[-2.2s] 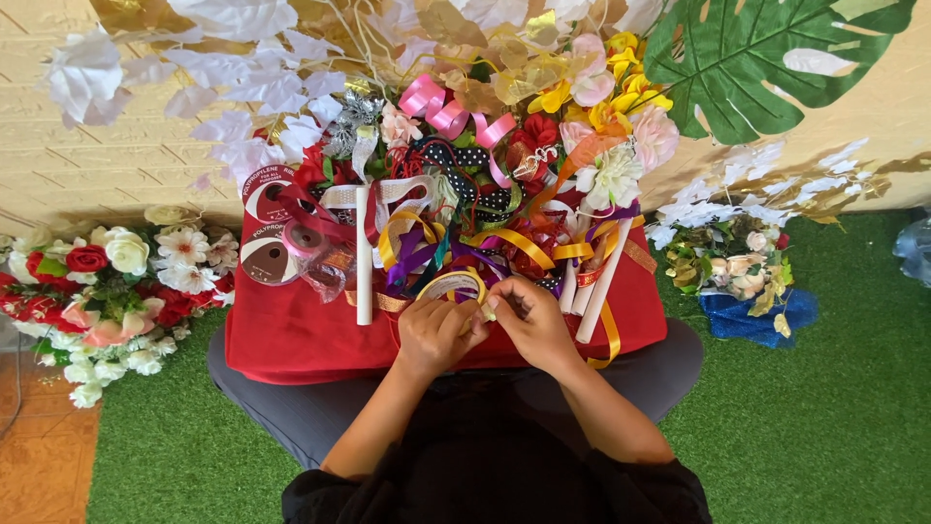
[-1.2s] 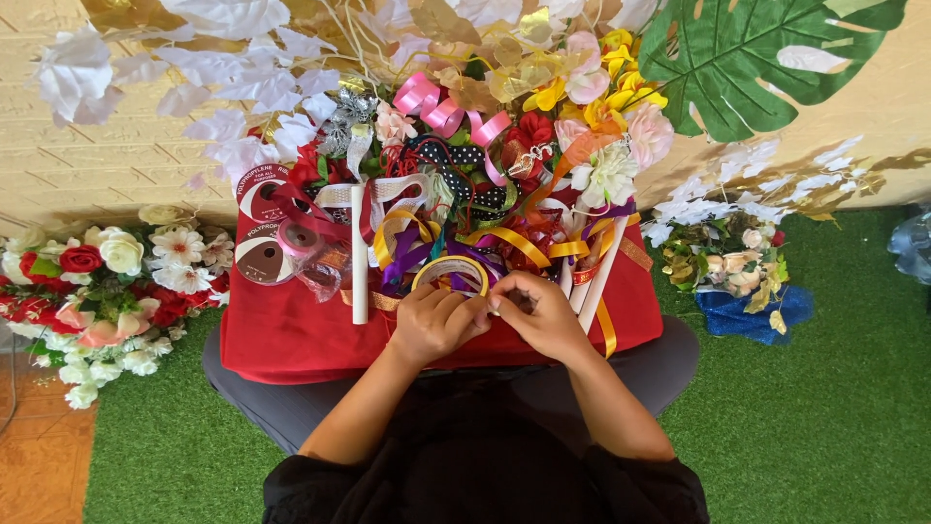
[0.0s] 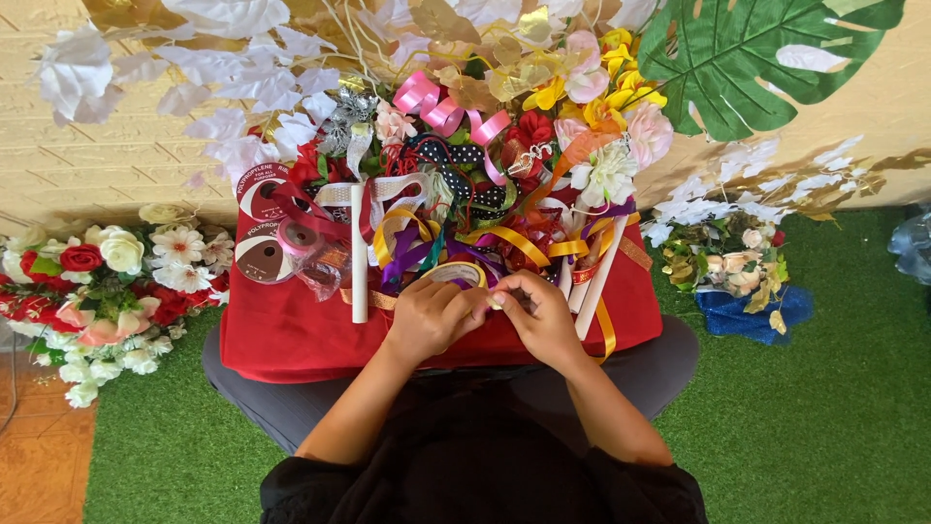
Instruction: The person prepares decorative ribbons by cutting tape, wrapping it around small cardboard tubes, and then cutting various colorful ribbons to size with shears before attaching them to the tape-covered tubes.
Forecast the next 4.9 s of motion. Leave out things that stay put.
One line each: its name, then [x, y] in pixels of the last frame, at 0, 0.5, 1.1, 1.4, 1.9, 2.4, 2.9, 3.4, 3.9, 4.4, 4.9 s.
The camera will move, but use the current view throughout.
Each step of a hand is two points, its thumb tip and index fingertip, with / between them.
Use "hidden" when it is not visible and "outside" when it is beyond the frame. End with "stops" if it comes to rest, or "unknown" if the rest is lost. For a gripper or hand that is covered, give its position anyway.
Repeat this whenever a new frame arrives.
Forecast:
yellow tape roll: [451, 281] [449, 272] [450, 276] [448, 280] [440, 298] [490, 306] [544, 276] [543, 246] [542, 249] [539, 252] [533, 257]
small piece of tape: hidden hidden hidden [494, 302] [565, 260] [609, 277] [621, 278] [613, 280] [606, 279] [609, 282] hidden
left hand: [485, 304]/[469, 304] [487, 307]/[469, 306] [487, 310]/[477, 300] [483, 311]/[478, 299] [453, 298]/[446, 292] [483, 294]/[488, 300] [550, 302]/[550, 292] [559, 271]/[565, 246] [561, 281]/[564, 252] [531, 280]/[531, 253] [426, 296]/[427, 281]
right hand: [495, 289]/[491, 292] [493, 304]/[490, 307] [498, 295]/[492, 301] [503, 295]/[496, 304] [575, 264]/[569, 261] [615, 279]/[616, 272] [629, 281]/[632, 274] [614, 281]/[615, 271] [610, 282]/[611, 273] [606, 284]/[612, 269] [622, 282]/[631, 267]

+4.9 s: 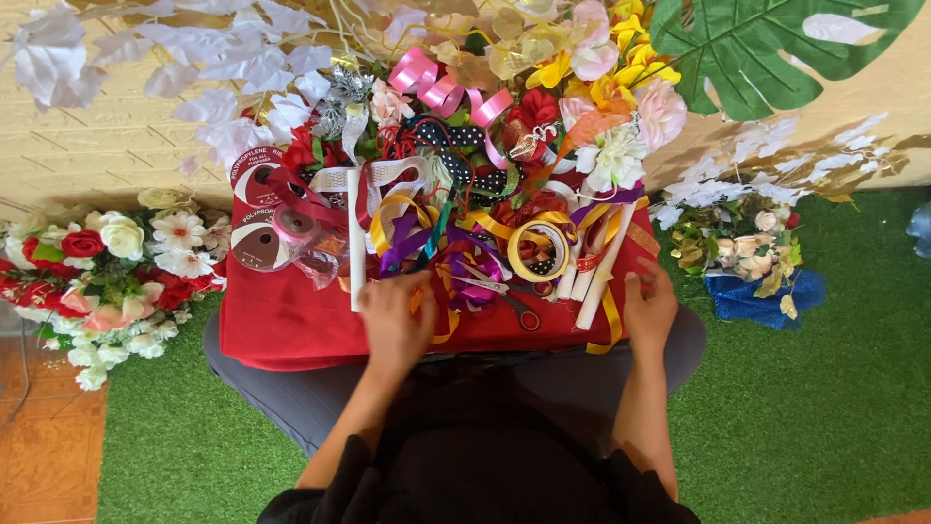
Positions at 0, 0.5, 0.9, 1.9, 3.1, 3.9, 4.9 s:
white cardboard tube: [356, 242] [356, 242] [358, 220] [283, 215] [409, 272] [459, 296] [464, 323]
dark red ribbon: [317, 204] [317, 204] [317, 204] [286, 184] [376, 245] [482, 269] [406, 290]
left hand: [427, 292]/[428, 277] [310, 277]/[305, 267] [364, 219]/[339, 212] [310, 220]/[289, 221] [423, 280]/[412, 274] [470, 312]/[457, 307] [457, 301]/[475, 281]
right hand: [631, 277]/[640, 261] [630, 276]/[636, 258] [613, 279]/[616, 262] [573, 287]/[571, 267] [534, 296]/[525, 281] [487, 268]/[481, 260] [495, 297]/[494, 290]

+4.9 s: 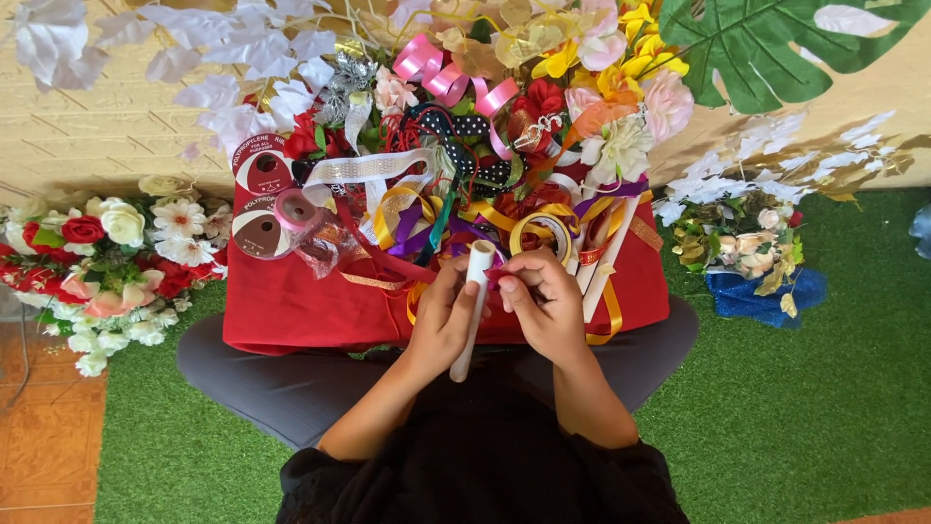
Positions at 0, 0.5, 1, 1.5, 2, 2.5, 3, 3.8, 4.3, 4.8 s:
white cardboard tube: [471, 306] [488, 282] [489, 281] [489, 283] [464, 260] [460, 259] [459, 261] [477, 332] [481, 333] [486, 333]
dark red ribbon: [415, 269] [414, 268] [416, 270] [416, 271] [400, 264] [397, 270] [396, 272] [445, 284] stops
small piece of tape: hidden hidden hidden hidden hidden hidden [621, 263] [553, 279] [543, 290] [543, 291]
left hand: [466, 281]/[484, 262] [478, 286]/[506, 272] [487, 293]/[506, 279] [483, 284]/[505, 282] [459, 266]/[468, 283] [450, 263]/[460, 289] [451, 264]/[463, 287] [496, 272]/[513, 309] [476, 284]/[504, 306] [483, 288]/[512, 317]
right hand: [505, 277]/[504, 270] [506, 277]/[512, 269] [500, 282]/[503, 255] [499, 286]/[502, 258] [543, 264]/[551, 232] [617, 262]/[627, 266] [620, 264]/[624, 263] [562, 284]/[564, 279] [549, 295]/[545, 295] [550, 291]/[549, 281]

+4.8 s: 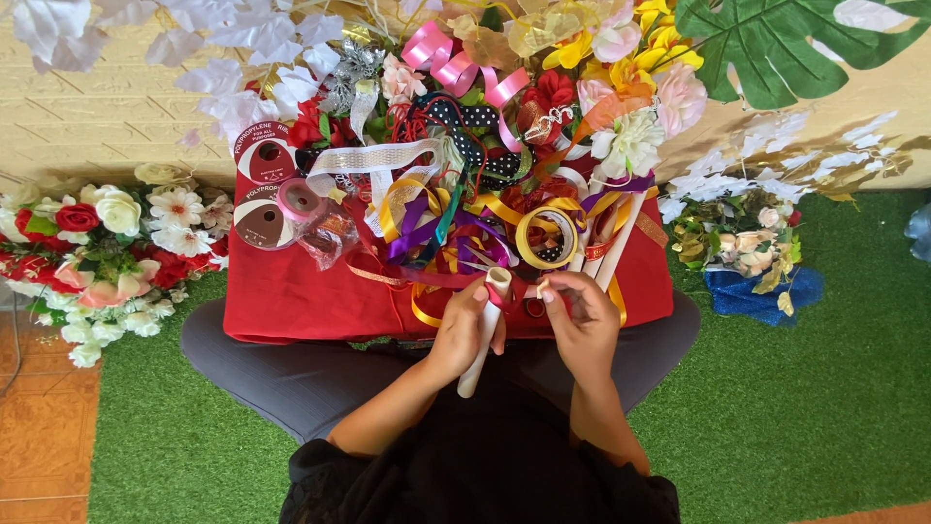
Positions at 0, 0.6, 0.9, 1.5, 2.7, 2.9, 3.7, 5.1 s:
yellow tape roll: [547, 237] [547, 237] [547, 237] [547, 237] [547, 237] [547, 237] [547, 237] [520, 244]
white cardboard tube: [483, 330] [501, 295] [504, 292] [441, 257] [286, 266] [296, 223] [348, 236] [473, 274]
dark red ribbon: [444, 281] [443, 285] [443, 286] [457, 268] [326, 231] [367, 237] [378, 265] hidden
small piece of tape: [541, 288] [550, 295] [539, 305] [596, 251] hidden hidden hidden hidden
left hand: [481, 285]/[509, 314] [503, 286]/[525, 313] [504, 289]/[519, 310] [434, 257]/[465, 268] [258, 233]/[294, 240] [298, 216]/[315, 228] [356, 231]/[348, 236] [519, 283]/[518, 270]
right hand: [548, 288]/[547, 279] [554, 290]/[552, 288] [543, 302]/[540, 296] [605, 254]/[604, 242] [615, 202]/[612, 198] [607, 176]/[600, 181] [610, 222]/[610, 209] [566, 248]/[565, 246]

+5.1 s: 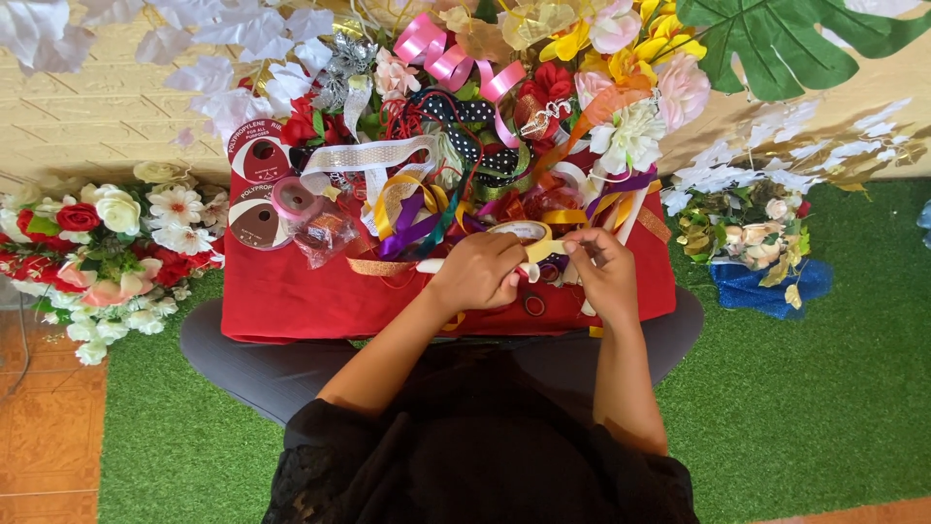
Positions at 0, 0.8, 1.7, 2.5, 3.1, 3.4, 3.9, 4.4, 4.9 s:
yellow tape roll: [518, 240] [484, 271] [421, 262] [422, 239] [457, 300] [470, 309] [471, 294] [470, 285] [472, 284]
white cardboard tube: [473, 269] [465, 292] [364, 287] [393, 282] [408, 329] [424, 338] [429, 316] [432, 301] [434, 296]
black-handled scissors: [527, 295] [527, 295] [523, 286] [540, 270] [509, 330] [515, 330] [510, 311] stops
dark red ribbon: hidden [452, 298] [390, 304] [437, 280] [428, 328] [438, 343] [446, 328] [448, 320] [448, 318]
left hand: [519, 278]/[519, 265] [452, 292]/[469, 295] [345, 287]/[382, 295] [426, 275]/[428, 272] [367, 309]/[420, 336] [387, 316]/[434, 344] [394, 292]/[439, 323] [399, 278]/[446, 307] [402, 270]/[448, 303]
right hand: [567, 242]/[566, 240] [551, 260]/[548, 243] [553, 314]/[550, 285] [519, 303]/[521, 283] [510, 395]/[502, 352] [521, 404]/[504, 358] [523, 380]/[503, 348] [522, 368]/[506, 340] [522, 366]/[511, 341]

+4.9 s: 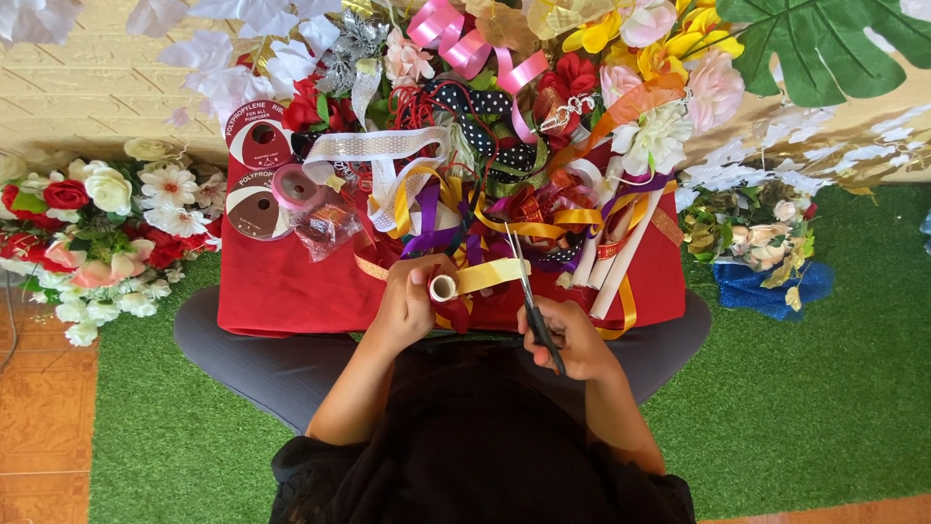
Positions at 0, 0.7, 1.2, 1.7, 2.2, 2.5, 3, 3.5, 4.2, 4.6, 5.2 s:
yellow tape roll: [482, 277] [472, 271] [473, 278] [456, 259] [424, 220] [425, 212] [426, 211] [424, 215] [441, 260] [425, 238] [410, 226]
white cardboard tube: [442, 288] [436, 284] [425, 292] [428, 299] [395, 266] [405, 261] [408, 254] [400, 259] stops
black-handled scissors: [531, 306] [525, 305] [527, 316] [529, 294] [531, 271] [499, 280] [516, 267] [527, 267] [547, 269] [582, 257] [586, 214]
dark red ribbon: [457, 311] [455, 305] [448, 308] [451, 309] [464, 273] [460, 293] [488, 274] [489, 277] [488, 286] stops
teal ribbon: hidden hidden hidden hidden [428, 172] [440, 179] [430, 181] [426, 170] [467, 236] [463, 259] [488, 232]
left hand: [411, 261]/[457, 296] [399, 265]/[447, 293] [394, 270]/[440, 303] [394, 284]/[437, 298] [468, 262]/[444, 254] [481, 264]/[446, 249] [461, 256]/[459, 232] [452, 241]/[440, 232] [451, 292]/[463, 287] [449, 260]/[448, 252] [401, 245]/[388, 231]
right hand: [530, 362]/[518, 335] [509, 358]/[511, 317] [538, 379]/[506, 337] [500, 336]/[516, 297] [484, 300]/[501, 278] [456, 304]/[478, 284] [476, 269]/[504, 253] [496, 268]/[517, 257] [509, 269]/[526, 262] [523, 260]/[539, 252] [518, 201]/[548, 202]

